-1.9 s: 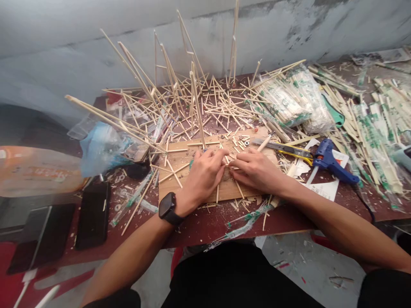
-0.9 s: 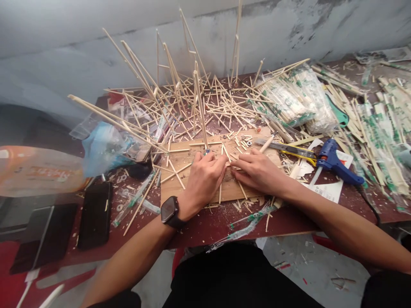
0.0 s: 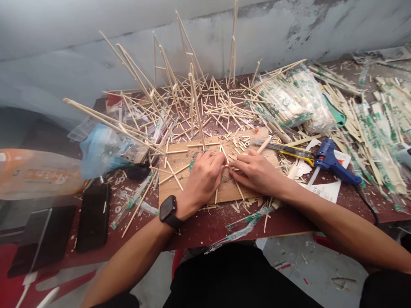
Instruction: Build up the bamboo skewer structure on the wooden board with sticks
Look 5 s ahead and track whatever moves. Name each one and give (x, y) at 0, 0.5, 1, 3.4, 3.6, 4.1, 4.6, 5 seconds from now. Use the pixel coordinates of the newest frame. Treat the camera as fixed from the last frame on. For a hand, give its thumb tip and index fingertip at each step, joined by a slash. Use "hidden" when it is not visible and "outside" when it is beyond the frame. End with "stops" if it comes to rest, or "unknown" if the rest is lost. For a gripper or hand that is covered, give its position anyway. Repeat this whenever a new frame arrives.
blue hot glue gun: (327, 159) (327, 159) (327, 159) (327, 159) (327, 159) (333, 163) outside (283, 154)
short bamboo piece: hidden (225, 166) hidden (219, 166) stops
left hand: (220, 164)/(224, 167) (220, 166)/(223, 167) (220, 164)/(223, 166) (216, 167)/(218, 169) (215, 168)/(218, 172) (207, 165)/(212, 168) (214, 169)/(215, 171) (215, 168)/(214, 169)

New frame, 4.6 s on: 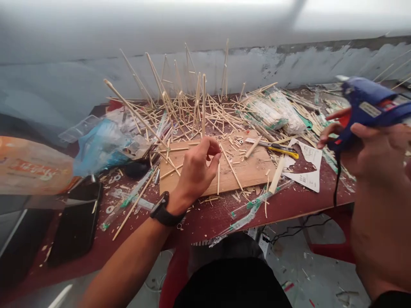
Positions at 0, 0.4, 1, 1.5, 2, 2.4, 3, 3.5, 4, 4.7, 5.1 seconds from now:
blue hot glue gun: (371, 104) (273, 136) (266, 148) (267, 149) (267, 149) (268, 147) (280, 137) (278, 141) (276, 144) (267, 153) (283, 142)
short bamboo piece: (220, 153) (220, 153) (225, 153) (225, 152) (225, 152) (225, 151) (226, 155) (226, 153) (238, 163) (239, 165) (234, 161)
left hand: (218, 154)/(220, 153) (218, 154)/(219, 152) (222, 155)/(219, 144) (222, 155)/(219, 142) (222, 156)/(219, 142) (223, 155)/(218, 141) (222, 156)/(219, 143) (223, 155)/(219, 146) (234, 163)/(232, 152) (240, 164)/(229, 149) (233, 163)/(226, 151)
right hand: (319, 138)/(311, 141) (259, 146)/(262, 148) (253, 158)/(256, 161) (253, 159)/(258, 163) (252, 160)/(257, 162) (253, 157)/(256, 157) (262, 144)/(267, 149) (260, 147)/(266, 151) (264, 152)/(258, 152) (256, 162)/(248, 160) (266, 151)/(267, 156)

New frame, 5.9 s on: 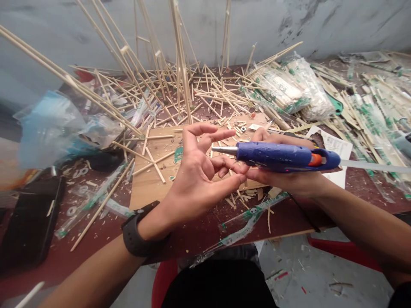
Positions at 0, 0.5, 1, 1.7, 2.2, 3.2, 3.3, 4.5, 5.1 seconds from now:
blue hot glue gun: (286, 157) (287, 158) (292, 150) (286, 151) (285, 151) (290, 149) (292, 149) (334, 148) (372, 179)
short bamboo piece: (245, 175) (241, 170) (221, 156) (221, 155) (220, 155) (221, 154) (220, 154) hidden hidden
left hand: (245, 175)/(217, 138) (237, 170)/(217, 138) (217, 157)/(202, 131) (219, 159)/(206, 134) (218, 159)/(206, 132) (220, 157)/(199, 131) (220, 156)/(197, 129) unknown
right hand: (246, 174)/(259, 167) (244, 167)/(256, 163) (255, 167)/(259, 159) (252, 168)/(273, 167) (255, 167)/(273, 165) (259, 165)/(275, 164) (259, 164)/(273, 163) (325, 157)/(336, 148) (223, 142)/(234, 149)

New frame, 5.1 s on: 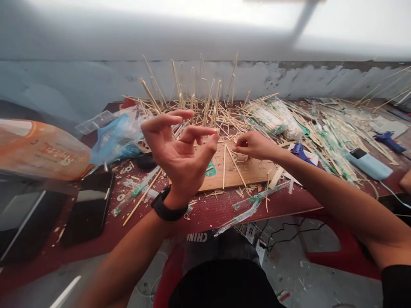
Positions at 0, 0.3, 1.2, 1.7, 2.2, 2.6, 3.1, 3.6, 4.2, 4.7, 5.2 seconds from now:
V-shaped bamboo stick frame: (236, 165) (236, 165) (255, 155) (253, 146) (250, 148) (245, 150) (244, 152) (244, 154) (240, 157) stops
short bamboo piece: (217, 132) (220, 134) (231, 144) (236, 150) (236, 153) (240, 156) (239, 156) (240, 157) (239, 160) (238, 160) (237, 157)
left hand: (219, 134)/(177, 124) (222, 135)/(184, 124) (231, 147)/(207, 130) (236, 153)/(217, 136) (237, 157)/(218, 147) (240, 157)/(219, 152) (239, 156)/(219, 154) (240, 159)/(222, 155) (239, 162)/(226, 159) (237, 162)/(226, 161) (236, 159)/(224, 159)
right hand: (233, 150)/(240, 154) (229, 152)/(235, 153) (244, 138)/(248, 135) (262, 144)/(260, 136) (260, 160)/(269, 153) (256, 166)/(264, 160) (253, 167)/(262, 162) (251, 167)/(259, 164) (245, 163)/(244, 162) stops

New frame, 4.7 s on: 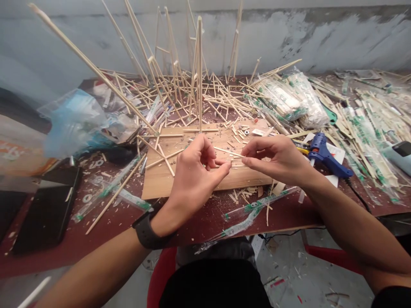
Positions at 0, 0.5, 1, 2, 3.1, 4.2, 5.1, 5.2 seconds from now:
V-shaped bamboo stick frame: (234, 155) (234, 153) (233, 153) (247, 165) (241, 145) (242, 145) (256, 145) (256, 146)
short bamboo piece: (231, 160) (228, 156) (229, 156) (240, 168) (231, 142) (232, 143) (245, 154) (245, 155)
left hand: (230, 162)/(213, 161) (228, 157)/(208, 158) (228, 157)/(209, 158) (231, 165)/(227, 153) (225, 152)/(218, 130) (228, 150)/(213, 130) (242, 162)/(225, 145) (241, 162)/(225, 146)
right hand: (241, 160)/(243, 161) (243, 160)/(245, 161) (243, 160)/(244, 163) (254, 150)/(253, 140) (239, 155)/(248, 166) (241, 156)/(250, 168) (243, 154)/(246, 154) (242, 154)/(247, 154)

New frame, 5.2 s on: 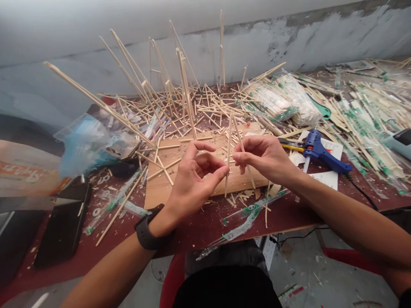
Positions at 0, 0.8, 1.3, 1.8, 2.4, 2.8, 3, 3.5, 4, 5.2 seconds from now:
V-shaped bamboo stick frame: (243, 151) (235, 149) (231, 160) (228, 163) (228, 163) (226, 164) (226, 164) (226, 164) (234, 173) (231, 154)
short bamboo piece: (234, 160) (228, 161) (222, 161) hidden hidden hidden hidden hidden hidden hidden
left hand: (231, 167)/(214, 153) (224, 164)/(206, 149) (220, 165)/(219, 156) (221, 163)/(222, 164) (220, 163)/(222, 165) (220, 162)/(223, 164) (219, 162)/(221, 165) (219, 163)/(223, 166) (229, 182)/(231, 160) (222, 166)/(218, 153)
right hand: (228, 160)/(236, 159) (231, 158)/(239, 162) (224, 171)/(235, 173) (221, 176)/(231, 177) (222, 176)/(232, 178) (222, 177)/(231, 178) (221, 177)/(231, 178) (221, 177)/(232, 178) (241, 172)/(249, 178) (228, 166)/(231, 163)

